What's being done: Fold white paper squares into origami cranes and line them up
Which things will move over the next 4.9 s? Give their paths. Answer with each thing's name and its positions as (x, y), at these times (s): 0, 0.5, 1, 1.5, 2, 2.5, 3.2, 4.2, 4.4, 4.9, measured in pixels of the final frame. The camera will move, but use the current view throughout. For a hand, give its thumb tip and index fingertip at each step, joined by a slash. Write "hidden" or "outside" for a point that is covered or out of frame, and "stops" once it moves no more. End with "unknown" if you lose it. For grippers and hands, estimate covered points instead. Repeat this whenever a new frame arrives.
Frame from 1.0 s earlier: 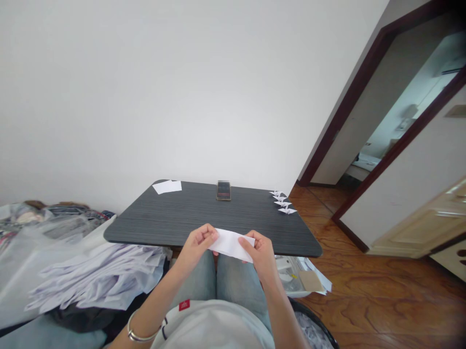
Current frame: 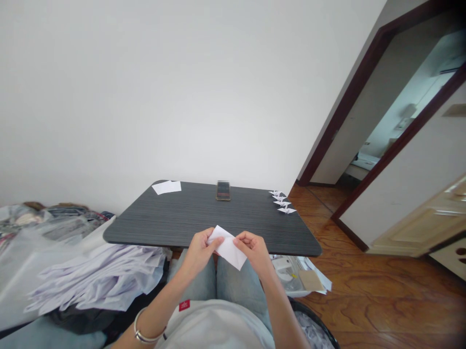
left hand: (226, 239)/(225, 242) (228, 239)/(224, 246) (223, 235)/(222, 238) (226, 238)/(223, 242) (223, 233)/(224, 247) (232, 246)/(231, 249) (218, 230)/(223, 238) (230, 242)/(227, 250) (230, 239)/(227, 248) (223, 237)/(222, 247)

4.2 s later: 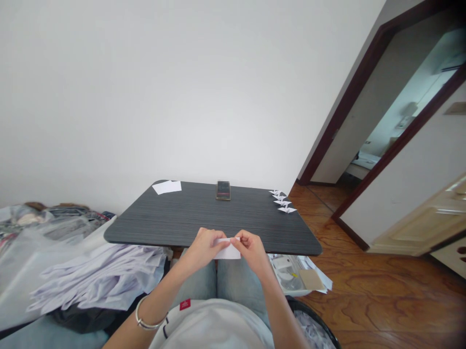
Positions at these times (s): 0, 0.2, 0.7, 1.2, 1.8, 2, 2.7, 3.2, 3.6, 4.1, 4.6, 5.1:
white paper square: (227, 249) (226, 247) (225, 245) (228, 243) (237, 236) (229, 244) (228, 244) (225, 245) (224, 253) (222, 248) (226, 251) (228, 248)
left hand: (230, 242)/(227, 249) (230, 239)/(226, 248) (223, 236)/(221, 247) (217, 234)/(217, 244) (201, 224)/(205, 232) (215, 229)/(217, 237) (215, 233)/(214, 242) (220, 233)/(220, 237) (226, 237)/(226, 246) (228, 240)/(223, 247) (229, 249)/(226, 248) (225, 248)/(220, 250)
right hand: (231, 239)/(235, 247) (233, 236)/(236, 248) (236, 233)/(238, 245) (241, 230)/(243, 243) (252, 226)/(254, 238) (244, 231)/(246, 243) (242, 231)/(244, 244) (239, 233)/(241, 244) (233, 236)/(235, 246) (232, 238)/(235, 248) (230, 241)/(235, 247) (239, 232)/(243, 247)

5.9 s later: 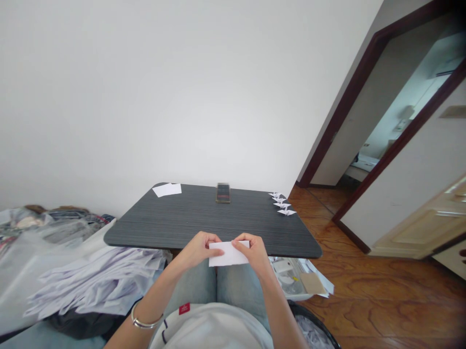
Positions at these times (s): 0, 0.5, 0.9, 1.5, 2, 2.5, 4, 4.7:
white paper square: (229, 253) (226, 252) (225, 251) (222, 235) (225, 238) (227, 237) (228, 241) (224, 251)
left hand: (225, 253)/(223, 252) (222, 249)/(220, 248) (221, 248)/(219, 240) (216, 234)/(214, 226) (219, 237)/(219, 227) (227, 249)/(227, 227) (222, 238)/(226, 236) (216, 232)/(220, 234)
right hand: (233, 243)/(234, 248) (236, 242)/(243, 249) (236, 243)/(245, 250) (235, 246)/(235, 242) (234, 242)/(231, 241) (235, 239)/(230, 236) (238, 240)/(233, 233) (243, 245)/(237, 252)

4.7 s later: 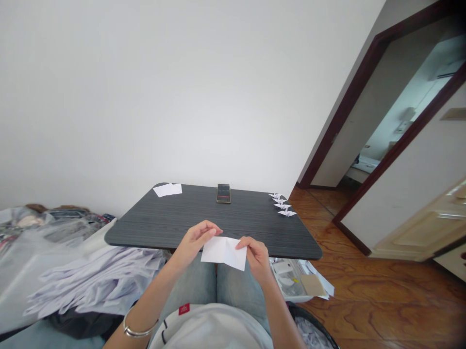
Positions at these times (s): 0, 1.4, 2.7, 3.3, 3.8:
white paper square: (224, 251) (226, 249) (228, 260) (229, 261) (227, 248)
left hand: (217, 232)/(220, 234) (221, 245)/(223, 248) (230, 251)/(227, 255) (231, 255)/(229, 254) (228, 244)/(218, 248)
right hand: (243, 245)/(237, 252) (238, 243)/(234, 245) (245, 253)/(241, 267) (247, 255)/(244, 270) (253, 239)/(250, 235)

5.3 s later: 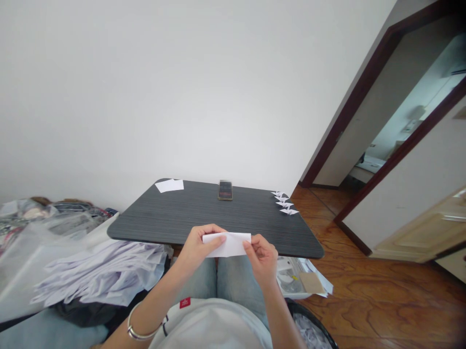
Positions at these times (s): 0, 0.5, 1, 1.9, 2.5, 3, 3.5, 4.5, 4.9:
white paper square: (228, 244) (228, 246) (228, 247) (226, 250) (223, 249) (230, 246) (231, 247) (230, 249) (238, 242)
left hand: (228, 237)/(228, 240) (228, 235)/(224, 243) (226, 232)/(226, 239) (229, 238)/(227, 243) (227, 238)/(224, 241) (226, 243)/(230, 241) (227, 241)/(227, 253) (226, 239)/(222, 247) (213, 234)/(211, 241)
right hand: (244, 243)/(247, 252) (245, 244)/(250, 256) (245, 243)/(250, 256) (242, 237)/(236, 240) (240, 237)/(237, 246) (243, 233)/(242, 243) (244, 232)/(242, 244) (245, 232)/(245, 247) (254, 229)/(252, 243)

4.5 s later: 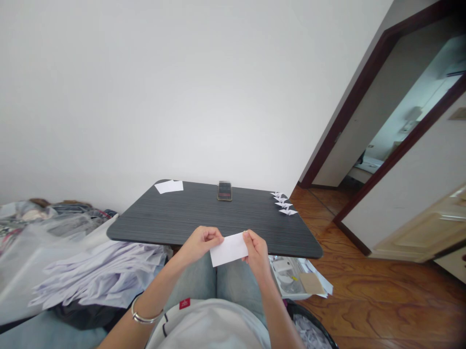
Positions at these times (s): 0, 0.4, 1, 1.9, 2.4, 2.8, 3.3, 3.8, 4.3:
white paper square: (229, 249) (237, 242) (228, 251) (221, 252) (225, 247) (230, 242) (231, 241) (225, 236) (228, 235)
left hand: (226, 239)/(221, 247) (213, 234)/(211, 242) (230, 244)/(226, 251) (222, 245)/(218, 251) (224, 240)/(218, 248) (212, 226)/(217, 228) (217, 234)/(223, 226) (220, 230)/(221, 233) (222, 231)/(225, 226)
right hand: (244, 232)/(244, 247) (252, 229)/(251, 243) (234, 240)/(235, 245) (240, 245)/(242, 249) (240, 237)/(240, 249) (245, 233)/(245, 244) (245, 232)/(246, 245) (245, 234)/(236, 240) (242, 234)/(240, 247)

